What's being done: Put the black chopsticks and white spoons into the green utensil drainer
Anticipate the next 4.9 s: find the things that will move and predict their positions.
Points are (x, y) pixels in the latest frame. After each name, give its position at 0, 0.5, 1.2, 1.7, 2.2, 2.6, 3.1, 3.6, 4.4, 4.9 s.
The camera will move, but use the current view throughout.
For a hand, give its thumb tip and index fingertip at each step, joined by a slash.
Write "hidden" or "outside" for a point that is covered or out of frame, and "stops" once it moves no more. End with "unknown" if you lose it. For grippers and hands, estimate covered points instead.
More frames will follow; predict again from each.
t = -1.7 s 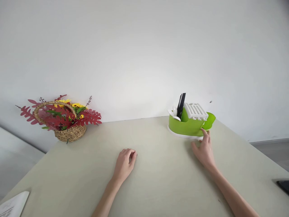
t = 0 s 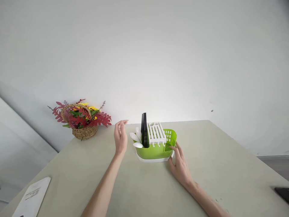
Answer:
bunch of black chopsticks: (145, 133) (144, 133) (138, 106) (105, 130) (95, 178) (97, 172) (91, 188) stops
left hand: (123, 123)/(126, 122) (149, 116)/(146, 120) (131, 90)/(135, 95) (88, 98)/(94, 107) (107, 149)/(109, 153) (107, 155)/(107, 158) (108, 157)/(107, 160) (119, 137)/(121, 135) (144, 141)/(148, 129) (146, 135)/(149, 133)

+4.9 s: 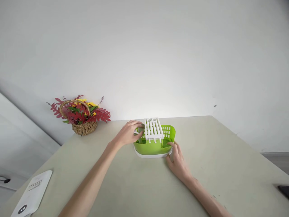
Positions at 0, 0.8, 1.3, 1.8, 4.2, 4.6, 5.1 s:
bunch of white spoons: (139, 133) (139, 133) (139, 134) (139, 132) hidden (114, 175) (116, 174)
left hand: (143, 132)/(146, 129) (142, 130)/(142, 134) (142, 129)/(142, 133) (139, 121)/(137, 127) unknown

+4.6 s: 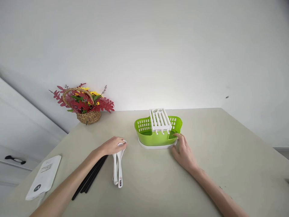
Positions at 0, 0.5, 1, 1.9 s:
left hand: (127, 145)/(122, 151) (128, 144)/(125, 150) (126, 141)/(125, 144) (172, 131)/(169, 117)

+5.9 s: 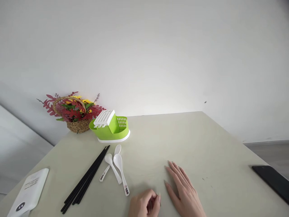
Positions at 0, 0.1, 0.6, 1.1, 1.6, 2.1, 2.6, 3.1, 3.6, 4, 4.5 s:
right hand: (168, 183)/(166, 166) (168, 183)/(166, 167) (169, 184)/(166, 169) (170, 184)/(165, 172) (170, 185)/(165, 174) (171, 186)/(166, 175) (170, 186)/(165, 176) (170, 186)/(165, 177) (170, 186)/(165, 178) (171, 187)/(166, 179) (171, 186)/(166, 180)

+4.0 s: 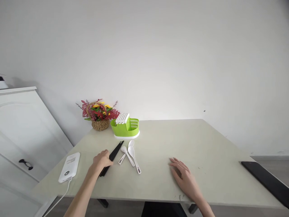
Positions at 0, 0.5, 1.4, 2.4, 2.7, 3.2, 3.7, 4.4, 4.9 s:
bunch of black chopsticks: (111, 159) (108, 157) (104, 155) (151, 158) (154, 158) (152, 161) stops

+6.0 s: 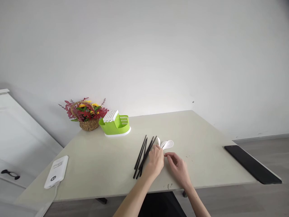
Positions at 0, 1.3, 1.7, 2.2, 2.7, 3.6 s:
green utensil drainer: (115, 125) (115, 125) (116, 124) (123, 124) (145, 123) (156, 124)
left hand: (160, 151)/(161, 152) (150, 138)/(147, 136) (117, 121)/(110, 116) (129, 124)/(123, 116) (152, 126)/(150, 115) (147, 126)/(152, 115)

